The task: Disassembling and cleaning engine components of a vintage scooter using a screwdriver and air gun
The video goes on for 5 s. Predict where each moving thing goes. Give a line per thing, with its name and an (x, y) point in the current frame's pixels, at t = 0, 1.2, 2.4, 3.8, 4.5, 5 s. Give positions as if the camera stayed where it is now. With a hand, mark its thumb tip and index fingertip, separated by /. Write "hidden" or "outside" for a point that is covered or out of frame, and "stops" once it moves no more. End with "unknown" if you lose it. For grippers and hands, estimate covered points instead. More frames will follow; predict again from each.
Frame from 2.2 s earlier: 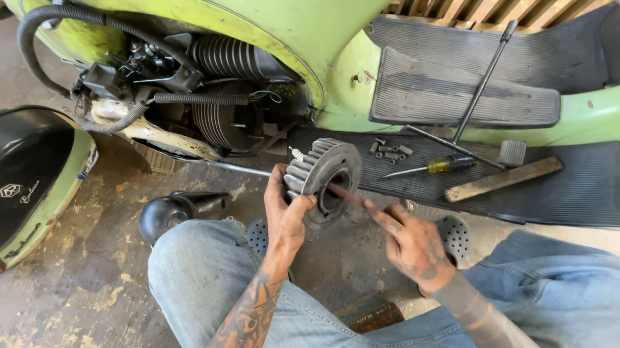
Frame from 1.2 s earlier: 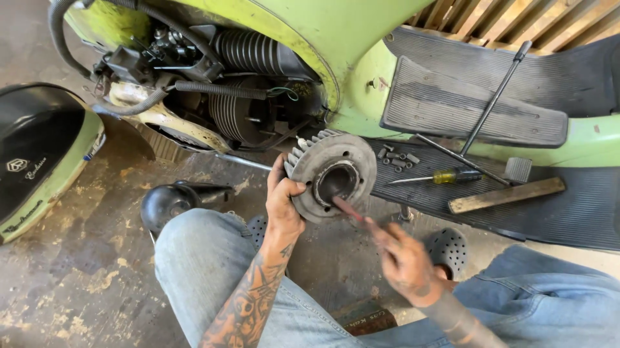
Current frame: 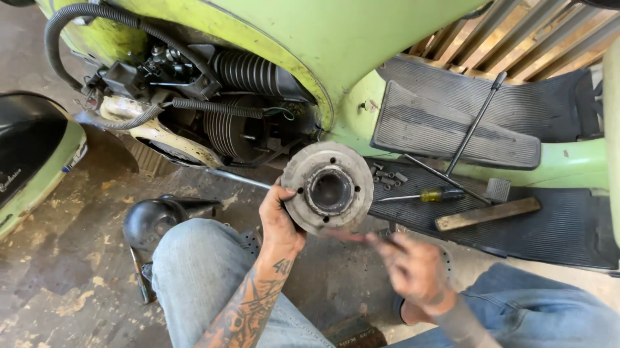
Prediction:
finned metal cylinder head: (327, 189) (368, 236) (360, 222) (349, 216) (366, 237) (382, 235)
red-handled wire brush: (358, 238) (426, 209) (403, 223) (412, 213) (439, 190) (428, 190)
left hand: (288, 193)/(297, 170) (345, 218)/(351, 205) (325, 202)/(334, 189) (326, 200)/(310, 184) (325, 199)/(343, 205) (349, 197)/(356, 207)
right hand: (391, 252)/(369, 235) (440, 218)/(434, 206) (420, 224)/(422, 214) (425, 222)/(427, 216) (448, 208)/(423, 201) (426, 227)/(404, 210)

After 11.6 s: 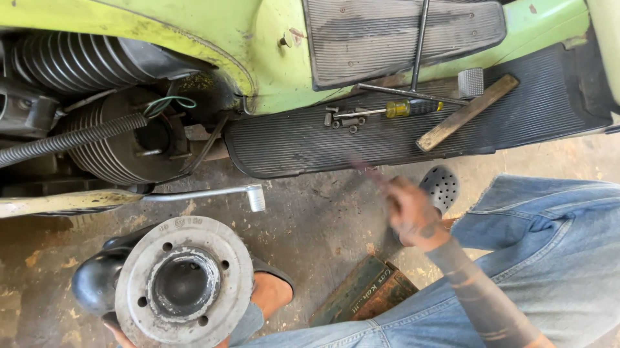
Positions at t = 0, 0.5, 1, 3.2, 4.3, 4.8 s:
finned metal cylinder head: hidden hidden (192, 281) hidden (187, 270) (192, 258)
red-handled wire brush: (380, 180) (328, 181) (304, 182) (297, 139) (357, 187) (354, 225)
right hand: (386, 196)/(371, 181) (345, 189)/(333, 172) (327, 193)/(307, 175) (332, 184)/(310, 166) (378, 209)/(365, 194) (373, 239)/(360, 215)

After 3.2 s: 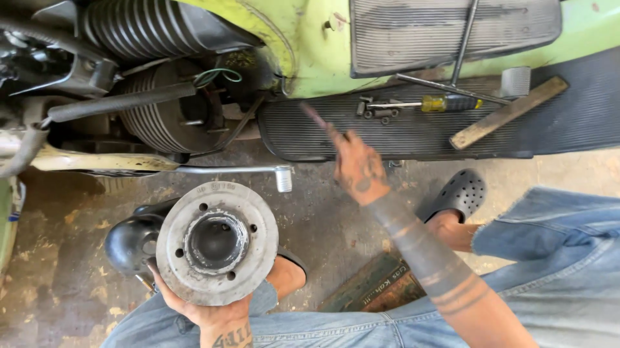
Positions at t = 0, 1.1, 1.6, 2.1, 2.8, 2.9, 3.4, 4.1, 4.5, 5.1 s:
finned metal cylinder head: hidden (216, 241) (223, 230) (227, 242) (228, 238) (231, 234) (288, 246) (402, 253) (407, 242) (425, 230)
red-handled wire brush: (327, 129) (384, 181) (376, 218) (376, 201) (380, 208) (381, 170) (371, 146) (399, 158) stops
right hand: (357, 177)/(337, 157) (402, 204)/(390, 189) (393, 235)/(383, 210) (386, 216)/(380, 200) (391, 218)/(386, 203) (392, 184)/(390, 175) (394, 150)/(393, 138) (446, 213)/(406, 204) (450, 210)/(427, 201) (480, 211)/(449, 179)

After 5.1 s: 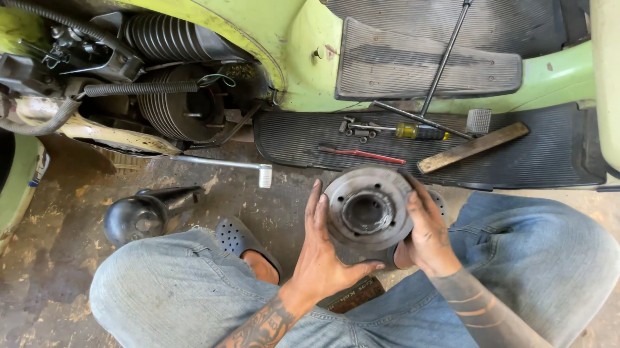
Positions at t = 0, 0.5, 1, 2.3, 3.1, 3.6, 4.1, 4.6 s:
finned metal cylinder head: (368, 211) (394, 187) (519, 191) (526, 124) (524, 111) (516, 109) (502, 132) (510, 91)
left hand: (382, 267)/(324, 196) (379, 258)/(323, 176) (489, 295)/(495, 129) (465, 275)/(311, 2) (473, 236)/(338, 12) (475, 229)/(348, 11) (467, 246)/(348, 23) (301, 138)/(342, 26)
right hand: (411, 200)/(400, 178) (452, 189)/(422, 163) (563, 213)/(524, 163) outside outside/(612, 49) outside/(612, 47) outside/(615, 14) outside

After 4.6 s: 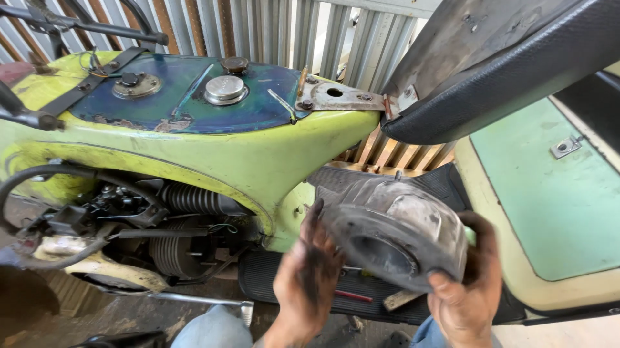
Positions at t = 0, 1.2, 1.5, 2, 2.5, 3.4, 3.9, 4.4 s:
finned metal cylinder head: (395, 235) (414, 230) (336, 267) (418, 227) (439, 226) (397, 227) (413, 223) (423, 212)
left hand: (308, 251)/(325, 201) (272, 226)/(319, 206) (280, 223)/(331, 216) (284, 232)/(337, 219) (283, 231)/(331, 218) (279, 240)/(331, 229) (276, 233)/(314, 224) (234, 229)/(251, 234)
right hand: (432, 273)/(456, 213) (425, 284)/(438, 206) (337, 317)/(352, 243) (481, 229)/(445, 203) (509, 251)/(479, 206) (447, 231)/(434, 221) (463, 224)/(450, 215) (465, 213)/(455, 199)

